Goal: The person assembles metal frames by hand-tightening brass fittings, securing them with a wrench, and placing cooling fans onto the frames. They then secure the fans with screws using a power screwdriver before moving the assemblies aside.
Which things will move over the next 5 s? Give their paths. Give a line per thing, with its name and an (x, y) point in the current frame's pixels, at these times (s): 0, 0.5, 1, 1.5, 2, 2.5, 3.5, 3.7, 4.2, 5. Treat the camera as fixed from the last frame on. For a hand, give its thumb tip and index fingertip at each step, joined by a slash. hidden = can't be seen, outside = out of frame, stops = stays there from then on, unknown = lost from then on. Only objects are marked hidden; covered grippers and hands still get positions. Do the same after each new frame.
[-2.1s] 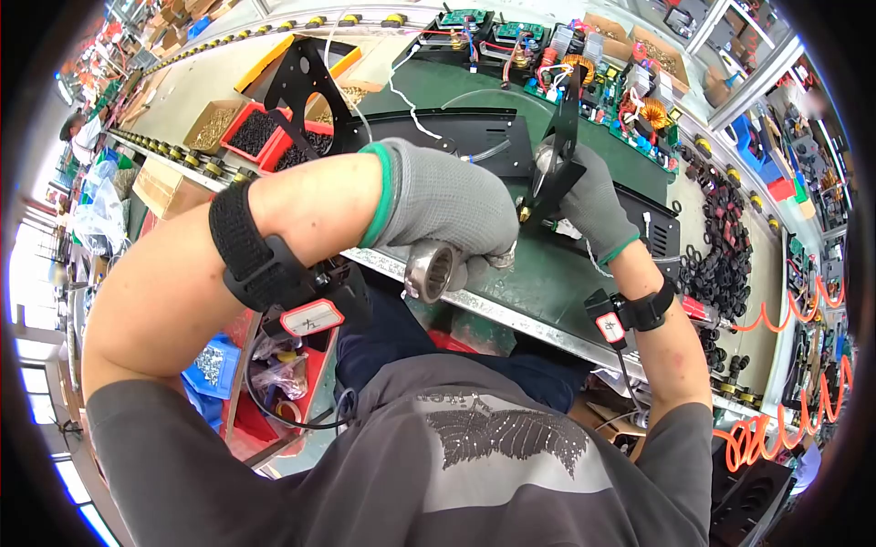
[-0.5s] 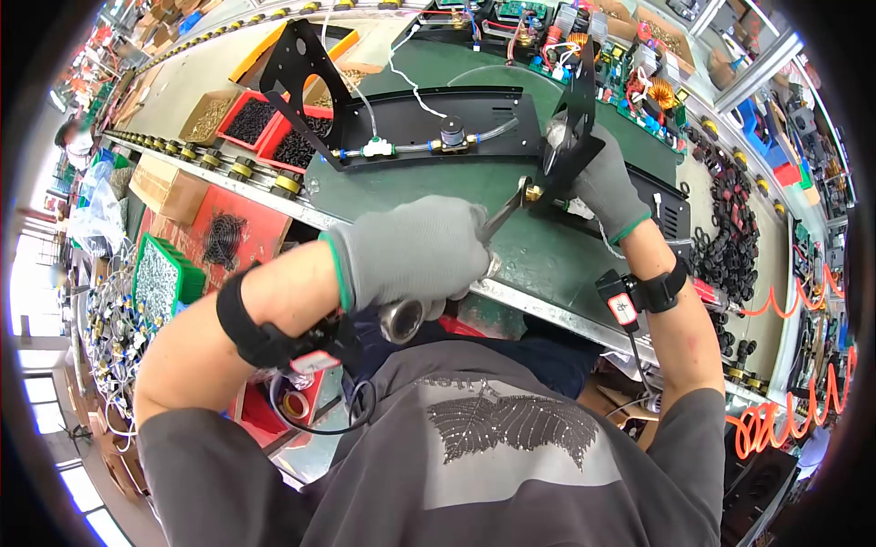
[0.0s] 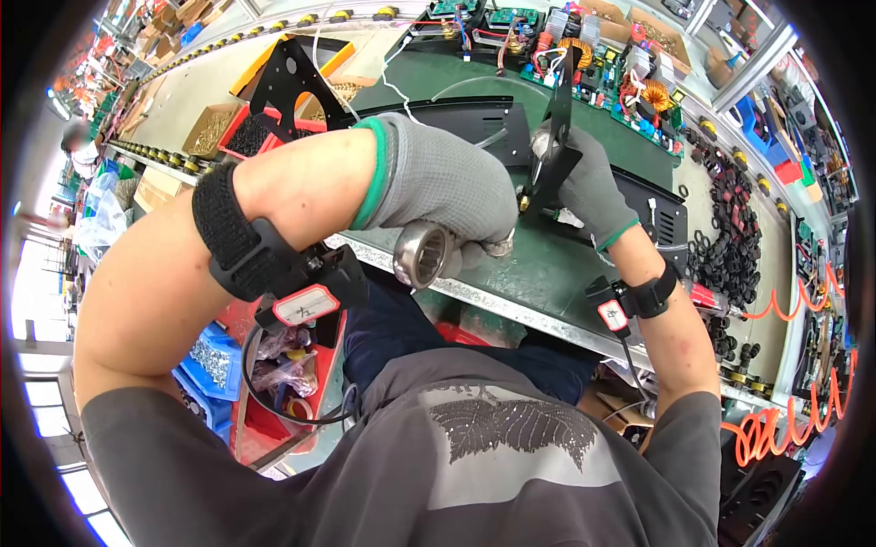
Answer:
steel combination wrench: (456, 239) (498, 289) (502, 274) (460, 276) (460, 231) (513, 260) (360, 316) (322, 325) (130, 360) hidden
black metal frame with brass fittings: (586, 175) (590, 186) (589, 195) (584, 176) (589, 176) (588, 187) (582, 177) (582, 177) (582, 177) (593, 187)
left hand: (441, 253)/(447, 244) (520, 307)/(494, 275) (504, 312)/(483, 303) (468, 295)/(454, 289) (504, 251)/(462, 251) (557, 283)/(514, 284) (402, 263)/(399, 313) (289, 242)/(337, 271) (148, 371)/(139, 375) (259, 150)/(249, 100)
right hand: (534, 137)/(534, 137) (540, 134)/(543, 143) (530, 143)/(531, 140) (532, 135)/(540, 135) (537, 131)/(535, 129) (534, 131)/(539, 140) (652, 221)/(651, 179) (303, 341)/(278, 307) (436, 320)/(412, 294) (534, 199)/(539, 179)

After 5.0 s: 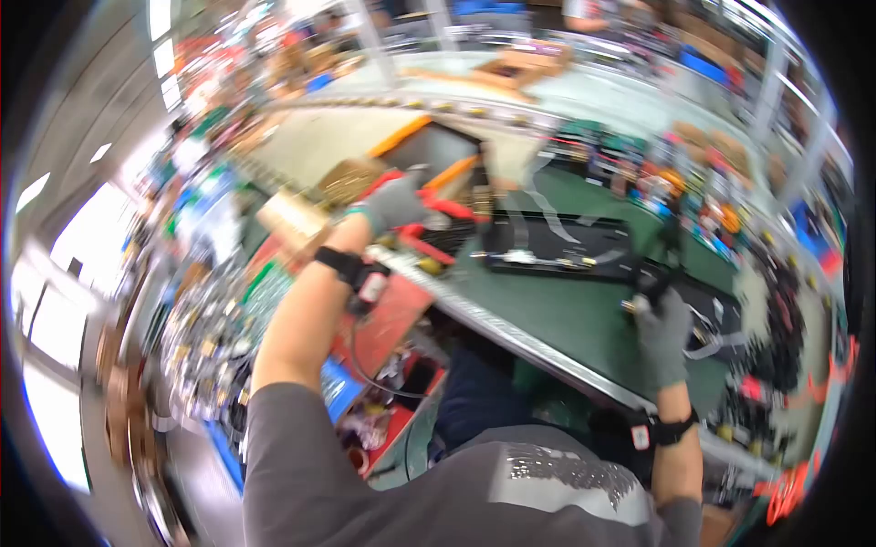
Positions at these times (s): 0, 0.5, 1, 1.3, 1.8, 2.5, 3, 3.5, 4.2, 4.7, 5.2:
black metal frame with brass fittings: (682, 294) (685, 353) (701, 347) stops
black metal frame with brass fittings: (541, 239) (544, 260) (620, 313) (642, 295) stops
black cooling fan: hidden hidden hidden hidden outside outside (718, 531) (681, 529) hidden (578, 104) (584, 237)
black cooling fan: hidden hidden hidden hidden hidden hidden hidden outside hidden (778, 245) (713, 291)
left hand: (434, 220)/(427, 174) (475, 240)/(482, 221) (586, 324)/(581, 309) (583, 327)/(587, 307) (616, 433)/(625, 414) outside (707, 524)/(725, 505) (677, 527)/(691, 512) (780, 414)/(803, 375) (518, 100)/(534, 52) (583, 213)/(599, 206)
right hand: (644, 300)/(648, 287) (686, 428)/(694, 410) (716, 397)/(732, 377) (680, 531)/(692, 515) outside outside outside outside unknown

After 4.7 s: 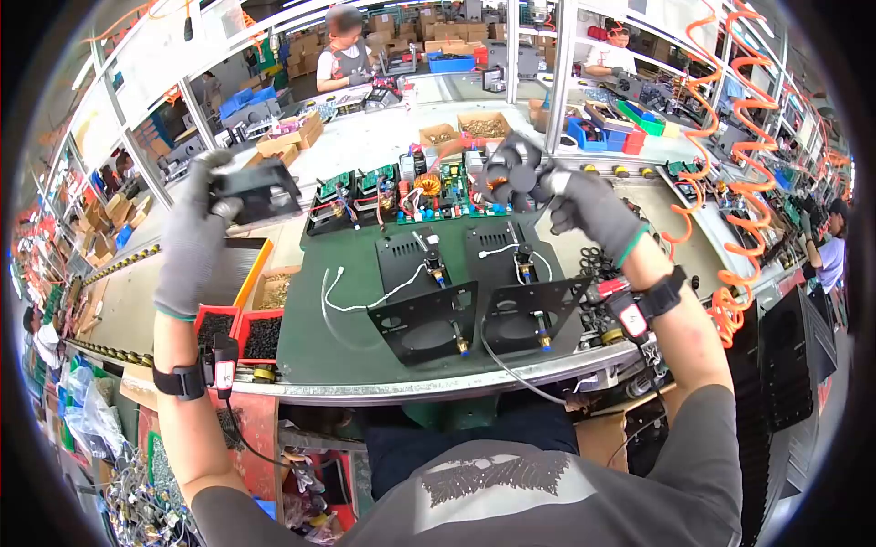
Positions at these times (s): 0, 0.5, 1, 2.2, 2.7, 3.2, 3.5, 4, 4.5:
black metal frame with brass fittings: (520, 294) (520, 294) (520, 294) (509, 280) stops
black cooling fan: (255, 191) (355, 283) stops
black cooling fan: (516, 172) (479, 249) stops
red pneumatic screwdriver: (609, 287) (609, 287) (609, 287) (643, 300) (641, 344) (585, 367) (584, 366) (571, 397) (517, 381)
left hand: (230, 207)/(228, 161) (355, 259)/(366, 245) (320, 300)/(310, 248) (550, 323)/(541, 317) (549, 314)/(543, 296) (549, 307)/(545, 298) (550, 305)/(546, 299) (490, 367)/(493, 350) (456, 343)/(447, 323)
right hand: (550, 176)/(540, 188) (569, 214)/(569, 214) (651, 382)/(657, 374) (671, 326)/(674, 304) (642, 369)/(632, 369) (577, 401)/(577, 381) (575, 396)/(576, 380) (567, 431)/(574, 408) (510, 420)/(520, 390)

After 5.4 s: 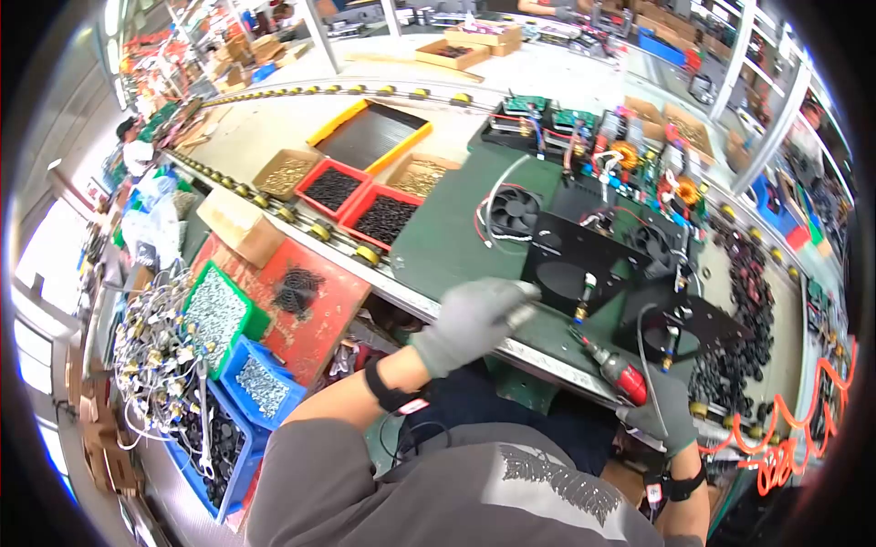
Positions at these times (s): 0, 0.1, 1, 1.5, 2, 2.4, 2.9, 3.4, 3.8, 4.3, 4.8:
bunch of small black screws: hidden hidden hidden (397, 217) (388, 212) (419, 212) (447, 242) stops
left hand: (527, 308)/(530, 285) (447, 262)/(440, 251) (406, 225)/(400, 206) (400, 219)/(398, 212) (391, 217)/(392, 210) (425, 216)/(425, 208) (437, 232)/(433, 213) (425, 218)/(434, 227) (411, 213)/(421, 222) (423, 236)/(419, 232) (463, 235)/(460, 250)
right hand: (624, 413)/(635, 369) (626, 409)/(634, 363) (629, 412)/(635, 366) (628, 411)/(633, 368) (628, 416)/(634, 368) (629, 415)/(634, 365) (627, 413)/(636, 364) (626, 412)/(637, 373) (626, 411)/(637, 373) (627, 412)/(634, 364) (611, 428)/(624, 386)

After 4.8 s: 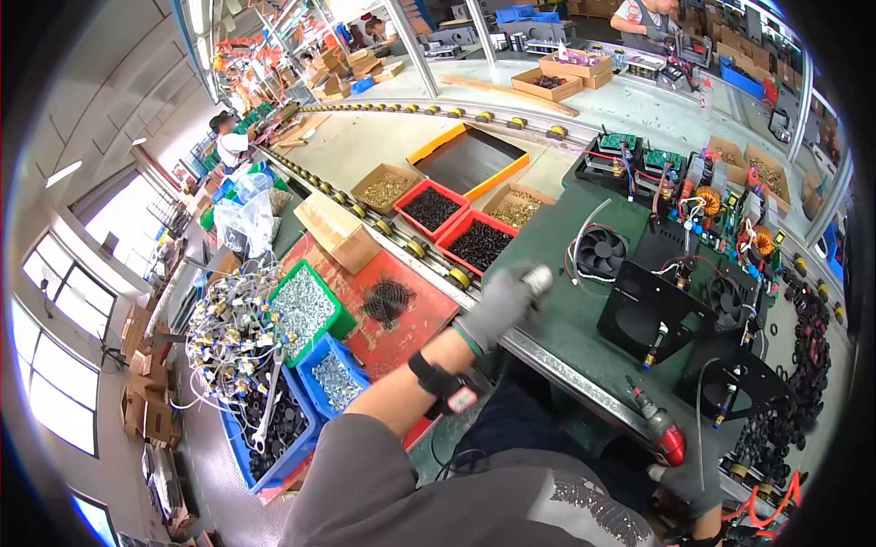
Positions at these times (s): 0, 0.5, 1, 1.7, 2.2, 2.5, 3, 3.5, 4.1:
red pneumatic screwdriver: (664, 432) (640, 434) (647, 441) (666, 436) (663, 435) (671, 446) hidden (739, 516) (717, 503)
round wire fan guard: (387, 301) (387, 301) (387, 301) (387, 301) (388, 297) (390, 296) (493, 314) (720, 439) (739, 408)
left hand: (552, 272)/(548, 285) (617, 338)/(624, 348) (648, 353)/(647, 355) (623, 344)/(622, 321) (387, 303)/(369, 266) (400, 313)/(381, 271) (500, 360)/(507, 286) (709, 440)/(724, 411) (723, 410)/(740, 397)
right hand: (653, 475)/(675, 436) (619, 474)/(643, 442) (626, 480)/(640, 449) (639, 468)/(674, 414) (640, 474)/(662, 427) (645, 488)/(672, 432) unknown

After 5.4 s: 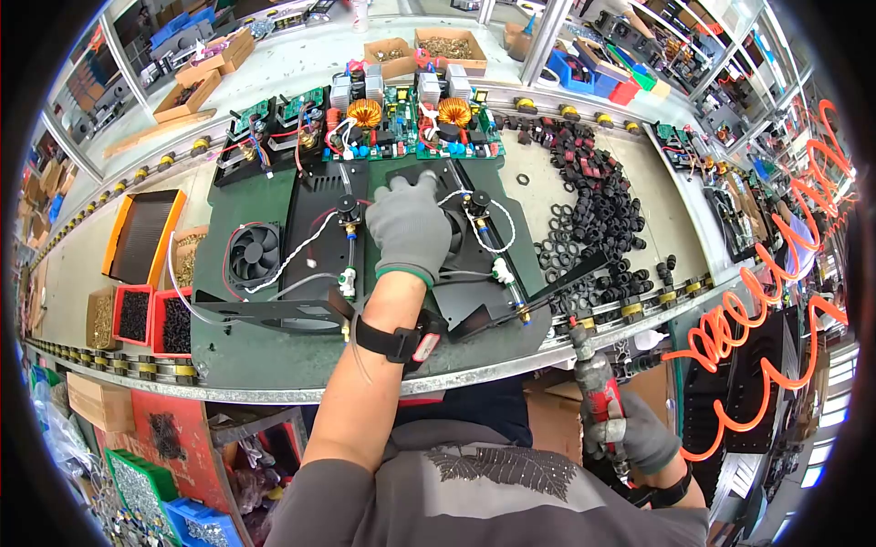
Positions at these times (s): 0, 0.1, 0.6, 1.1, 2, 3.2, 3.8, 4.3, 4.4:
black cooling fan: (438, 232) (440, 232) (407, 256) (496, 189) (514, 308) (494, 296) (491, 289) stops
red pneumatic screwdriver: (598, 390) (599, 387) (603, 393) (599, 388) (613, 384) (605, 417) (419, 437) (435, 428) (437, 426)
round wire fan guard: hidden hidden hidden (558, 316) (516, 303) (549, 327) hidden hidden hidden
left hand: (436, 210)/(422, 183) (441, 224)/(427, 198) (432, 241)/(400, 240) (535, 188)/(513, 139) (528, 278)/(535, 269) (514, 344)/(497, 291) (233, 336)/(221, 329) unknown
right hand: (593, 434)/(587, 419) (593, 433)/(588, 416) (595, 425)/(586, 414) (595, 427)/(588, 413) (598, 427)/(597, 396) (600, 462)/(596, 449) (438, 482)/(404, 430) unknown

